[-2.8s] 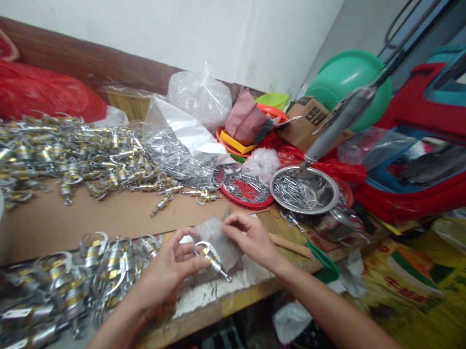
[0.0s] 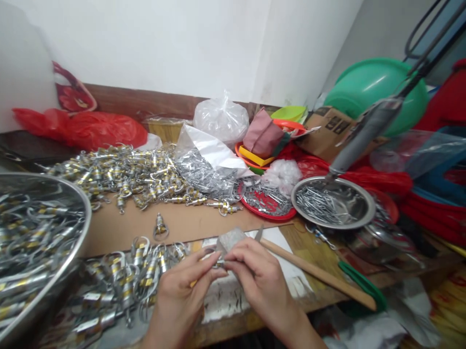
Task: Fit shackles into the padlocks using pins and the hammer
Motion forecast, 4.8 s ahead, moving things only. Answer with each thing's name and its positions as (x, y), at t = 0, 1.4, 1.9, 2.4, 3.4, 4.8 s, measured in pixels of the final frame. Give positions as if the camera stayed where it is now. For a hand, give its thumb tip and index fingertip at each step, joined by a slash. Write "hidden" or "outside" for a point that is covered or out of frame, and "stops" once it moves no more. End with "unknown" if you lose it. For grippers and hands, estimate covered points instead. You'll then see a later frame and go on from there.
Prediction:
silver and brass padlock: (213, 264) (241, 270) (239, 273) (238, 271) (238, 289) (239, 297)
small steel pin: hidden hidden hidden (254, 236) (244, 247) (244, 247)
left hand: (220, 269)/(224, 257) (242, 270)/(232, 248) (241, 263)/(230, 238) (238, 264)/(224, 236) (231, 282)/(239, 276) (233, 289)/(248, 298)
right hand: (231, 260)/(224, 267) (242, 278)/(237, 273) (265, 202)/(267, 199) (253, 235)/(251, 233) (249, 285)/(250, 273) (251, 302)/(253, 283)

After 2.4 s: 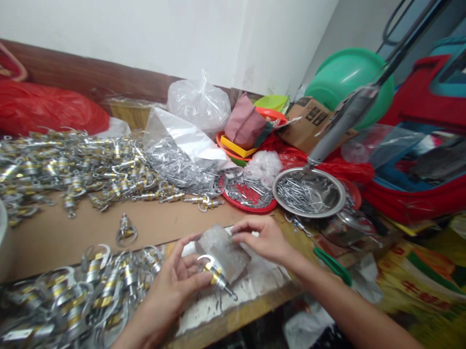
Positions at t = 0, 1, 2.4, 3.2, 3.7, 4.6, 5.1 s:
silver and brass padlock: (216, 274) (214, 299) (215, 310) (229, 313) (218, 277) (214, 270) (212, 270)
small steel pin: (234, 234) (222, 249) (222, 249) (222, 249) hidden hidden hidden
left hand: (216, 269)/(202, 236) (206, 292)/(216, 283) (208, 300)/(225, 308) (227, 313)/(210, 261) (217, 268)/(194, 232) (216, 267)/(197, 228) (217, 267)/(198, 229)
right hand: (233, 233)/(231, 231) (226, 293)/(227, 280) (228, 311)/(231, 293) (228, 295)/(240, 271) (225, 242)/(217, 246) (223, 285)/(219, 297) (235, 284)/(217, 285)

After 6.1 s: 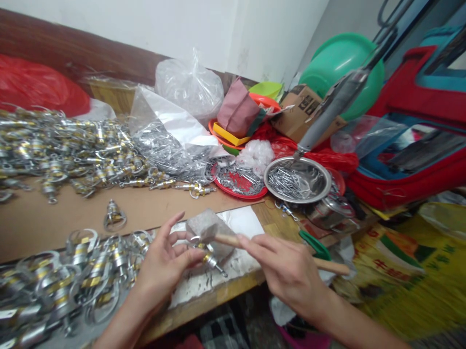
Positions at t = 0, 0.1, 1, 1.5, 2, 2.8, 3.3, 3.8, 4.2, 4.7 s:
wooden-handled hammer: (266, 250) (263, 249) (259, 223) (259, 223) (259, 223) (259, 223) (259, 223) (259, 223) (259, 223) (267, 225)
silver and brass padlock: (207, 257) (206, 257) (211, 250) (206, 247) (209, 254) (207, 250) (205, 257) (206, 253) (202, 252) (205, 255)
left hand: (206, 248)/(184, 213) (206, 247)/(185, 215) (203, 250)/(207, 248) (203, 249)/(201, 227) (210, 257)/(218, 251) (208, 256)/(202, 236) (206, 246)/(197, 222) (205, 248)/(194, 218) stops
right hand: (261, 253)/(236, 236) (253, 245)/(235, 228) (236, 184)/(236, 180) (214, 228)/(212, 229) (214, 251)/(212, 254) (214, 263)/(208, 255) (239, 186)/(238, 185) (217, 227)/(209, 232) (212, 256)/(198, 249) (250, 222)/(249, 218)

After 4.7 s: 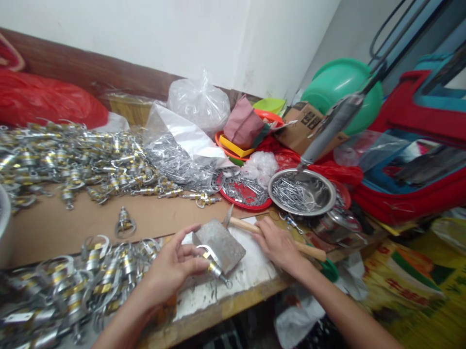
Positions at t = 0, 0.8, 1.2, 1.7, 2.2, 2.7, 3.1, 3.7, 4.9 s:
wooden-handled hammer: (273, 237) (272, 228) (259, 222) stops
silver and brass padlock: (213, 265) (212, 265) (221, 258) (218, 259) (215, 258) (222, 261) (219, 257) (214, 264) (212, 260)
left hand: (213, 258)/(201, 227) (213, 256)/(205, 232) (213, 256)/(215, 257) (211, 258)/(211, 239) (211, 259)/(219, 253) (213, 260)/(217, 259) (215, 257)/(218, 261) (218, 255)/(202, 228) (211, 252)/(192, 224)
right hand: (255, 233)/(255, 228) (266, 235)/(258, 215) (248, 198)/(244, 197) (235, 207)/(230, 207) (222, 251)/(215, 255) (224, 269)/(219, 257) (234, 267)/(219, 265) (247, 197)/(242, 196) (223, 235)/(217, 237)

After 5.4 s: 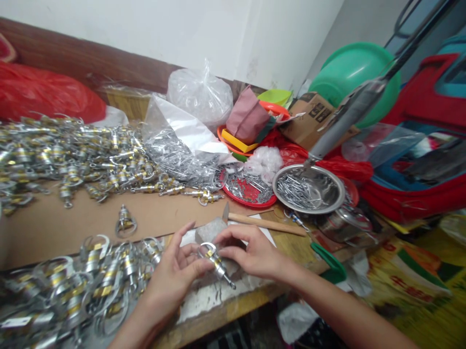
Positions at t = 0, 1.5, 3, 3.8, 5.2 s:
silver and brass padlock: hidden hidden hidden (205, 217) (223, 257)
left hand: (214, 256)/(195, 223) (215, 257)/(198, 226) (148, 215)/(137, 227) (199, 217)/(198, 216) (214, 258)/(217, 241)
right hand: (222, 251)/(214, 248) (252, 224)/(248, 212) (217, 197)/(213, 196) (252, 192)/(252, 189) (234, 216)/(236, 204)

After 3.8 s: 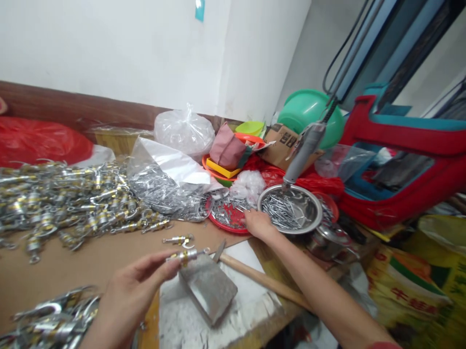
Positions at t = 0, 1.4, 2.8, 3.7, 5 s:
silver and brass padlock: (186, 256) (208, 299) (199, 319) (208, 324) (202, 316)
left hand: (180, 257)/(180, 254) (198, 302)/(200, 280) (189, 326)/(194, 301) (203, 322)/(209, 320) (200, 301)/(190, 264)
right hand: (238, 219)/(238, 215) (219, 249)/(220, 236) (225, 216)/(226, 214) outside (232, 216)/(235, 211)

